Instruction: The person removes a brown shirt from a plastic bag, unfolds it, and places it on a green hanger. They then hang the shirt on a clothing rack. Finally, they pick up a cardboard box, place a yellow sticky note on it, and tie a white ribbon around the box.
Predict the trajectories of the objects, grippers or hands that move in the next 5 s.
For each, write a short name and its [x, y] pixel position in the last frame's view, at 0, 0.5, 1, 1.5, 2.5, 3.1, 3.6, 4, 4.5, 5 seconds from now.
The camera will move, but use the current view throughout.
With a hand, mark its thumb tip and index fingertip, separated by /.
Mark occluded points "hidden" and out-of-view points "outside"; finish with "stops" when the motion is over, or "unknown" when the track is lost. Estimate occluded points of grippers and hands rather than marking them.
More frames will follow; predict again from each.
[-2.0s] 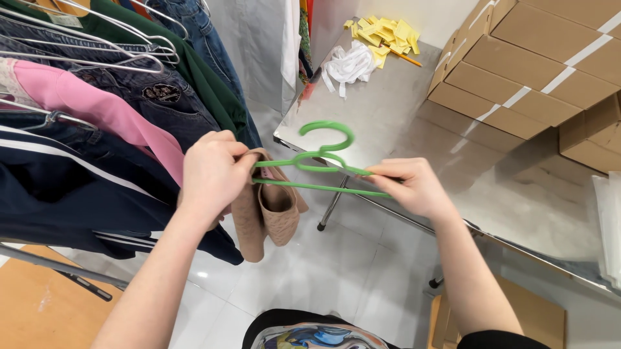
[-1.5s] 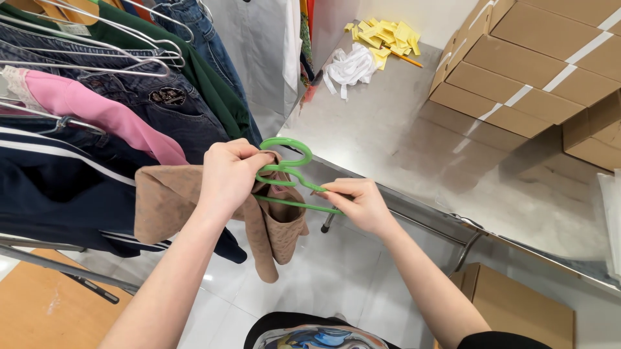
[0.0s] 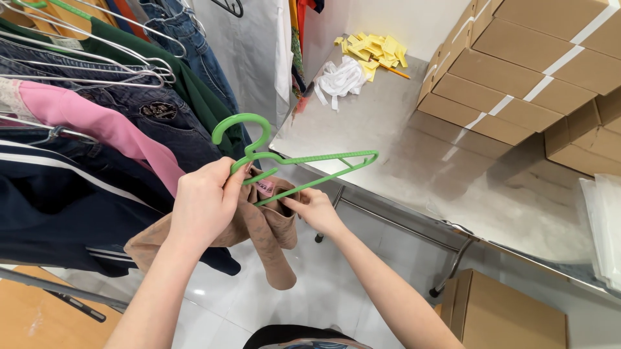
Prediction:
green plastic hanger: [264, 171] [219, 192] [210, 205] [236, 213] [239, 225] [243, 233] [245, 234] [250, 237] [249, 243] [252, 242]
brown shirt: [243, 221] [248, 231] [260, 231] [275, 236] [298, 232] [297, 238] [299, 232] [296, 224] [297, 236] [302, 218]
left hand: [243, 169]/[238, 179] [198, 197]/[197, 204] [193, 216]/[200, 208] [235, 220]/[243, 208] [226, 219]/[225, 246] [233, 230]/[229, 255] [237, 230]/[234, 252] [248, 232]/[239, 255] [248, 238]/[239, 262] [251, 238]/[245, 258]
right hand: [282, 202]/[288, 206] [328, 183]/[336, 193] [335, 173]/[342, 184] [343, 165]/[348, 176] [347, 172]/[351, 184] [356, 170]/[357, 175] [351, 163]/[358, 173] [350, 162]/[357, 173] [350, 166]/[356, 177] [352, 159]/[356, 170]

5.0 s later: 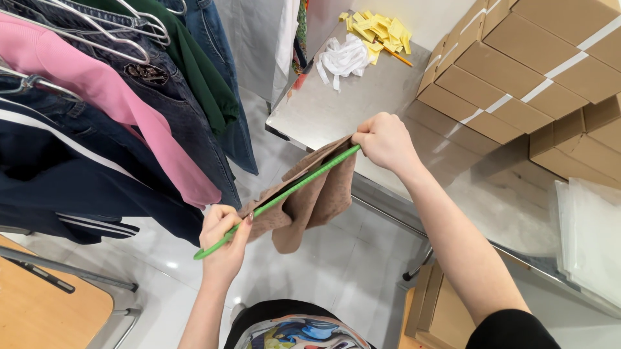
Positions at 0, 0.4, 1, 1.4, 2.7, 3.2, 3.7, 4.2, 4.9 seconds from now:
green plastic hanger: [248, 220] [253, 214] [260, 213] [244, 216] [236, 217] [240, 212] [226, 203] [215, 209] [215, 212]
brown shirt: [303, 199] [309, 189] [304, 212] [297, 201] [278, 208] [277, 216] [261, 230] [242, 230] [240, 234]
left hand: [248, 216]/[240, 237] [262, 226]/[239, 238] [274, 224]/[263, 215] [248, 223]/[253, 220] [235, 219]/[238, 229] [230, 201]/[224, 232] [218, 190]/[217, 227] [208, 195]/[204, 232] [209, 203]/[191, 224]
right hand: [359, 142]/[362, 153] [349, 136]/[357, 150] [348, 128]/[355, 143] [352, 140]/[367, 151] [334, 153]/[320, 155] [336, 159]/[355, 166] [340, 175]/[328, 179] [317, 188]/[317, 185] [311, 191]/[310, 192]

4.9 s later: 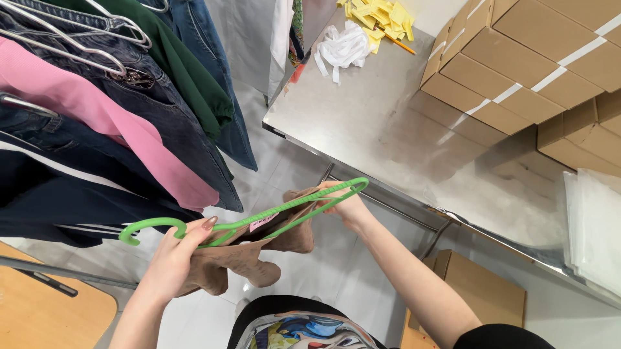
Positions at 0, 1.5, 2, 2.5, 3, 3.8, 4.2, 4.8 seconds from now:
green plastic hanger: [221, 233] [215, 233] [207, 229] [207, 237] [212, 239] [235, 240] [254, 227] [237, 207]
brown shirt: [247, 252] [252, 246] [248, 243] [252, 247] [249, 252] [260, 242] [268, 240] [266, 212]
left hand: [214, 223]/[196, 248] [202, 226]/[185, 249] [194, 221]/[180, 244] [194, 229]/[175, 253] [200, 233]/[185, 264] [238, 239]/[208, 268] [259, 234]/[249, 235] [237, 212]/[226, 228]
right hand: [319, 200]/[319, 201] [331, 197]/[331, 203] [323, 187]/[325, 202] [320, 192]/[331, 201] [314, 188]/[325, 195] [308, 177]/[327, 182] [291, 185]/[312, 193] [296, 208]/[293, 203]

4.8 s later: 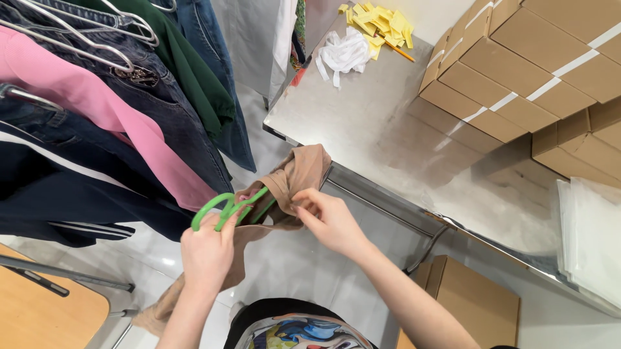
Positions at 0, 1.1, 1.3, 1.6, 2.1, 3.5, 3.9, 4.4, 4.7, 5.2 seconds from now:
green plastic hanger: [238, 207] [222, 212] [228, 211] [225, 208] [237, 202] [391, 133] [373, 130] [325, 86] [328, 61] outside
brown shirt: [267, 213] [253, 243] [251, 244] [239, 247] [235, 257] [353, 216] [365, 217] [326, 202] [312, 188] [317, 136]
pink top with lace trim: [112, 102] [112, 102] [112, 102] [112, 102] [112, 102] [112, 102] [94, 109] [89, 136] [74, 151] outside
left hand: [238, 213]/[226, 228] [216, 211]/[211, 229] [226, 207]/[213, 229] [226, 202]/[216, 222] [245, 187]/[238, 208] [107, 172]/[105, 169] [77, 76]/[43, 56] [64, 112]/[28, 113] [11, 128]/[49, 112] outside
right hand: [297, 210]/[294, 205] [326, 186]/[337, 181] [325, 197]/[338, 190] [316, 203]/[322, 206] [302, 204]/[319, 207] [437, 171]/[425, 165] [430, 168]/[457, 182] [391, 137]/[426, 155] [391, 124]/[384, 129] [396, 74]/[417, 108]

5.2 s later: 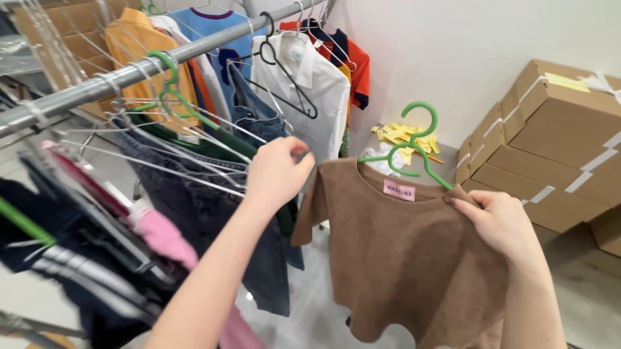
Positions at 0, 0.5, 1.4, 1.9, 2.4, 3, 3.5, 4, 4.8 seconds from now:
green plastic hanger: [406, 159] [374, 102] [332, 74] [274, 48] [261, 65] [260, 65] [260, 65] hidden hidden
brown shirt: [403, 252] [362, 198] [321, 177] [284, 163] [269, 165] [275, 167] [251, 143] [284, 194] [284, 194]
blue jeans on a wire hanger: [260, 126] [267, 147] [239, 153] [223, 160] [223, 163] [233, 164] [222, 178] [277, 239] [277, 239]
left hand: [309, 157]/[307, 152] [304, 103]/[275, 102] [255, 129]/[261, 141] [262, 131]/[270, 142] [259, 131]/[267, 144] [271, 126]/[254, 128] [297, 137]/[264, 133] [336, 171]/[301, 159] [496, 237]/[471, 225]
right hand: [452, 199]/[476, 224] [411, 136]/[414, 145] [354, 103]/[354, 109] [296, 84]/[297, 91] [277, 99]/[280, 103] [284, 118]/[287, 114] [291, 147]/[291, 140] [324, 215]/[324, 212] [585, 264]/[584, 255]

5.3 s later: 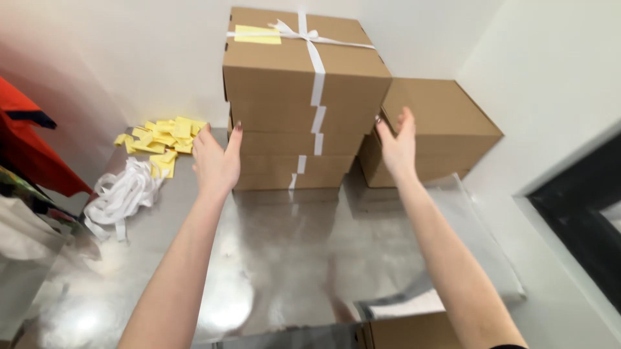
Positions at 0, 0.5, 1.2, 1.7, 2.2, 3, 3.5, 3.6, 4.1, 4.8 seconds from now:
cardboard box with white ribbon and yellow note: [303, 53] [298, 44] [294, 52] [301, 85] [315, 165] [278, 238] [267, 227] stops
left hand: [239, 125]/[209, 128] [233, 45]/[214, 53] [225, 55]/[228, 53] [217, 114]/[210, 99] [221, 241]/[208, 210] [204, 290]/[196, 267] [206, 239]/[190, 226] [211, 233]/[198, 219] [219, 232]/[200, 215] [220, 231]/[206, 216]
right hand: [380, 122]/[405, 110] [371, 57]/[380, 64] [368, 71]/[368, 72] [386, 125]/[385, 111] [412, 217]/[406, 199] [345, 264]/[351, 250] [305, 229]/[322, 216] [274, 222]/[282, 205] [238, 226]/[240, 216] [236, 223]/[243, 212]

